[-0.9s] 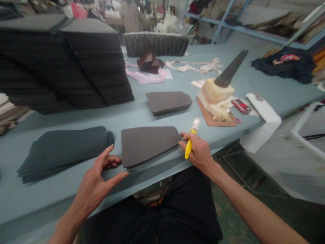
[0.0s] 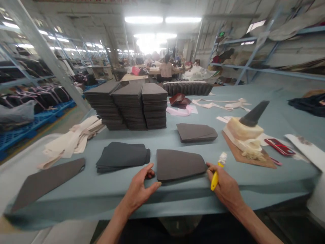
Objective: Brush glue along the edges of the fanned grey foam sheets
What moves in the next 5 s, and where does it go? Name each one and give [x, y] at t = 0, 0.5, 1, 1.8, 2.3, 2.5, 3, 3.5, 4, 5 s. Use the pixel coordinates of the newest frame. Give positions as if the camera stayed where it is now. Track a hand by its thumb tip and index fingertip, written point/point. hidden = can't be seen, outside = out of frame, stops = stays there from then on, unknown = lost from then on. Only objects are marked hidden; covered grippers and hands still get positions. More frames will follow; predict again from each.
yellow-handled glue brush: [218, 171] [220, 173] [223, 172] [202, 157] [158, 153] [148, 150] [142, 142] [161, 148] [165, 147] [181, 141]
dark fabric panel: [124, 155] [124, 155] [124, 155] [128, 153] [128, 153] [127, 152] [123, 150] [134, 157] [145, 161] [150, 152]
left hand: [157, 182]/[154, 165] [136, 166]/[132, 161] [136, 159]/[133, 158] [134, 157]/[133, 161] [123, 153]/[123, 155] [125, 154]/[124, 156] [120, 161]/[130, 166] [117, 159]/[117, 156] [133, 158]/[129, 160] [135, 153]/[127, 154]
right hand: [208, 171]/[209, 171] [210, 171]/[211, 172] [210, 172]/[212, 173] [188, 162]/[192, 163] [146, 159]/[149, 155] [134, 157]/[139, 151] [133, 145]/[136, 142] [152, 153]/[156, 150] [163, 155]/[159, 150] [176, 148]/[173, 142]

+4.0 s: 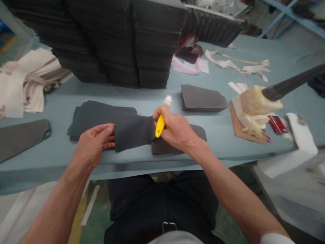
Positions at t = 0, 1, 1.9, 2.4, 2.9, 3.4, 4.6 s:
yellow-handled glue brush: [163, 117] [187, 110] [234, 121] [244, 120] [218, 129] stops
dark fabric panel: [135, 131] [143, 122] [179, 123] [180, 123] [176, 136] [175, 136] [171, 135]
left hand: [118, 127]/[113, 128] [119, 122]/[108, 123] [157, 118]/[145, 121] [153, 115]/[142, 117] [159, 133]/[148, 137] [159, 132]/[148, 136] [150, 132]/[142, 134]
right hand: [160, 127]/[154, 119] [178, 119]/[176, 112] [215, 123]/[221, 120] [221, 121]/[231, 121] [203, 132]/[208, 132] [204, 133]/[209, 133] [206, 133]/[211, 133]

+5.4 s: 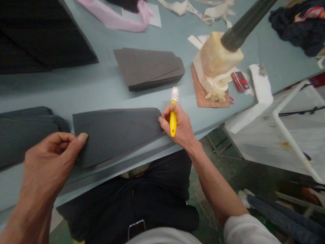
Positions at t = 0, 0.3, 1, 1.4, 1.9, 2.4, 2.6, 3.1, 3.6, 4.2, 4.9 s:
yellow-handled glue brush: [174, 112] [174, 111] [176, 113] [184, 114] [150, 115] [151, 119] [151, 120] [149, 117] [184, 125] [196, 117] [186, 115]
dark fabric panel: [117, 134] [117, 134] [122, 133] [120, 128] stops
left hand: [86, 138]/[78, 145] [86, 137]/[79, 146] [65, 134]/[79, 144] [58, 145]/[59, 143] [114, 132]/[101, 108] [111, 134]/[101, 110] [110, 136]/[102, 110] [112, 134]/[102, 106] [108, 134]/[100, 106] [100, 129]/[85, 99] [155, 87]/[152, 44]
right hand: [159, 120]/[165, 117] [159, 119]/[165, 117] [159, 120]/[166, 118] [164, 119]/[169, 116] [136, 124]/[134, 119] [138, 125]/[136, 122] [138, 127]/[136, 124] [136, 123]/[136, 119] [170, 127]/[173, 124] [182, 118]/[182, 114] [176, 114]/[176, 113]

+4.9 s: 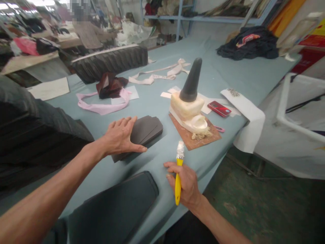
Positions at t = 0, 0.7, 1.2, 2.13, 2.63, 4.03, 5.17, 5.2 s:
yellow-handled glue brush: [179, 172] [178, 172] [178, 172] [171, 131] stops
left hand: [144, 149]/[135, 117] [143, 143]/[136, 116] [144, 145]/[137, 117] [144, 148]/[137, 120] [147, 148]/[142, 119] [123, 155]/[114, 135] [122, 156]/[111, 138] [122, 155]/[111, 138]
right hand: [169, 173]/[168, 173] [169, 172]/[167, 173] [168, 172]/[168, 173] [164, 134]/[161, 131] [162, 135]/[161, 132] [161, 136]/[159, 132] [159, 134]/[161, 131] [159, 134]/[161, 131]

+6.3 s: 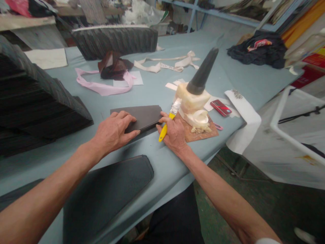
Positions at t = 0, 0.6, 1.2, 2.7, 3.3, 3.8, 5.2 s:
yellow-handled glue brush: [170, 120] [171, 118] [172, 118] [175, 131] [125, 126] [131, 124] [131, 118]
left hand: [137, 132]/[133, 122] [138, 130]/[135, 122] [138, 131]/[136, 125] [136, 118]/[142, 114] [127, 119]/[143, 117] [128, 119]/[145, 117] [129, 120]/[141, 118]
right hand: [158, 125]/[159, 122] [159, 123]/[160, 120] [159, 123]/[160, 119] [172, 128]/[166, 118] [113, 121]/[123, 128] [118, 123]/[126, 130] [119, 117]/[127, 126]

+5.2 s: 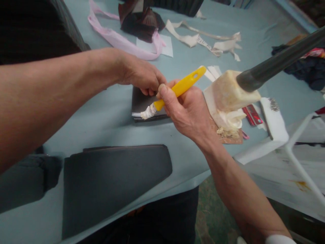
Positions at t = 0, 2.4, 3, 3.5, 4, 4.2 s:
yellow-handled glue brush: [172, 94] hidden [232, 93] [242, 96] [245, 98] [243, 99]
left hand: [156, 95]/[166, 98] [154, 91]/[161, 94] stops

